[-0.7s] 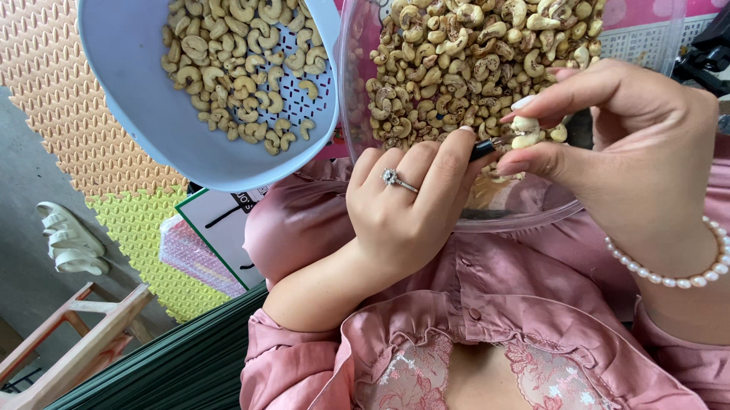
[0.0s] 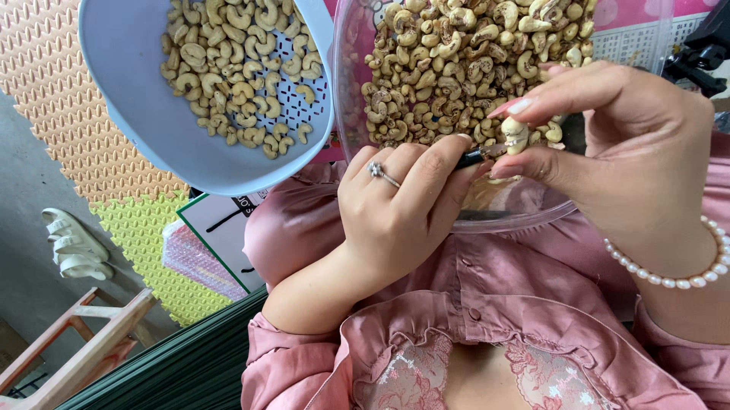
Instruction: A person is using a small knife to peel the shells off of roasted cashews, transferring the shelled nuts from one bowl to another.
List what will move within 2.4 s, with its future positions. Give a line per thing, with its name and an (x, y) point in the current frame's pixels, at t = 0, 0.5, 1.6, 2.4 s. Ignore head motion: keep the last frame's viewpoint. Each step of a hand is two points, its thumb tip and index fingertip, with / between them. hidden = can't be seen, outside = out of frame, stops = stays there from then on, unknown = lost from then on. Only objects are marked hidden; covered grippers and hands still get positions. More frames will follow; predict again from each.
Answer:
right hand: (493, 170)/(531, 116) (488, 153)/(519, 124) (499, 174)/(536, 134) (492, 176)/(542, 125)

